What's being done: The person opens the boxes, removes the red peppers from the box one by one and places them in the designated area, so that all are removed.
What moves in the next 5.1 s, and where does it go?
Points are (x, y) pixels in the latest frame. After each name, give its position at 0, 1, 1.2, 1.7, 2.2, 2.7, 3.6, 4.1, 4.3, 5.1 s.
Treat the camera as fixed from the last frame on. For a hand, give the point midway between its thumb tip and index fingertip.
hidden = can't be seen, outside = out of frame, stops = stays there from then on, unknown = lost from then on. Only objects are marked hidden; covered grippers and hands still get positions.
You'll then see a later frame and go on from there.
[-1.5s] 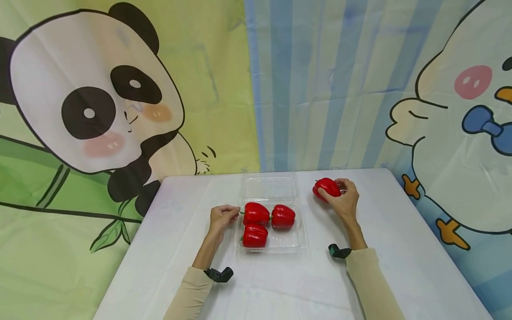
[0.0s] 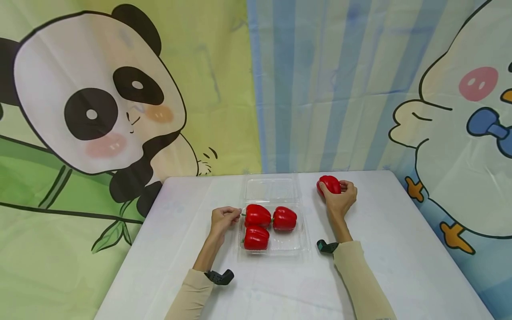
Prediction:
right hand: (331, 182) (330, 183) (330, 183) (331, 184) (335, 182) (333, 181) (323, 189) (311, 196) (307, 200) (292, 210)

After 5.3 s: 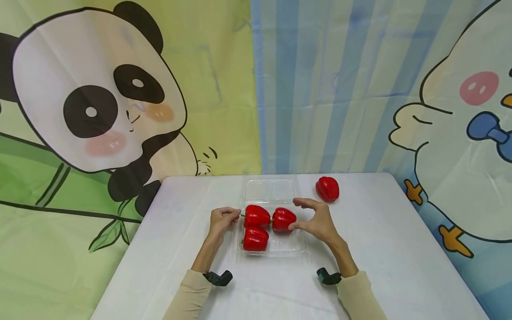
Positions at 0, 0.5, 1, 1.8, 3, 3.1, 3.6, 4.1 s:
red bell pepper: (284, 220) (284, 220) (284, 220) (284, 219) (285, 219) (285, 219) (286, 214) (289, 209)
right hand: (290, 212) (286, 218) (284, 220) (282, 221) (281, 221) (281, 220) (283, 215) (285, 209)

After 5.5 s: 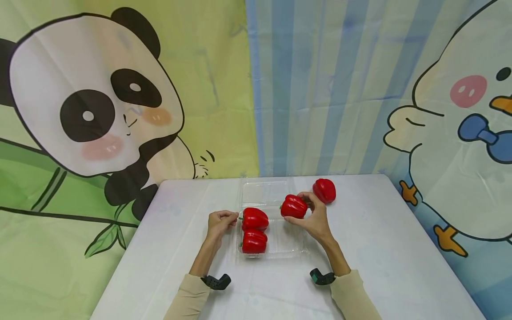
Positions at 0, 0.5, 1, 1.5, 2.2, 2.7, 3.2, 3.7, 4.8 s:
red bell pepper: (294, 207) (295, 207) (297, 207) (299, 207) (301, 206) (304, 205) stops
right hand: (291, 207) (292, 207) (295, 207) (297, 206) (299, 205) (301, 203) (302, 203) stops

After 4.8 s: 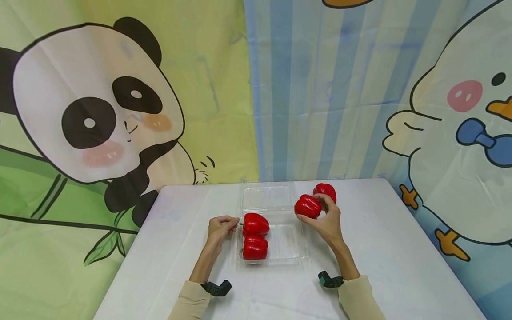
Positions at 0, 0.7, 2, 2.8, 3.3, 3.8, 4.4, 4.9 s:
red bell pepper: (308, 207) (314, 206) (324, 206) (332, 208) (336, 208) (339, 209) (343, 208) (346, 207)
right hand: (306, 206) (312, 205) (322, 205) (331, 206) (335, 205) (339, 206) (342, 206) (346, 205)

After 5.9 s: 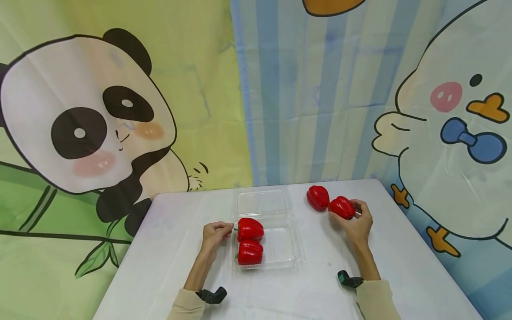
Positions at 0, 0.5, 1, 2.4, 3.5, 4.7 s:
red bell pepper: (342, 209) (344, 207) (344, 206) (346, 199) stops
right hand: (342, 206) (345, 205) (345, 204) (348, 197) stops

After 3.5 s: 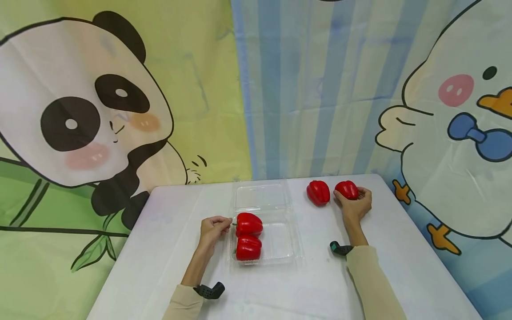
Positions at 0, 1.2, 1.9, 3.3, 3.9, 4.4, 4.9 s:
right hand: (349, 189) (348, 190) (347, 192) (354, 184) (350, 178) (340, 178) (332, 178)

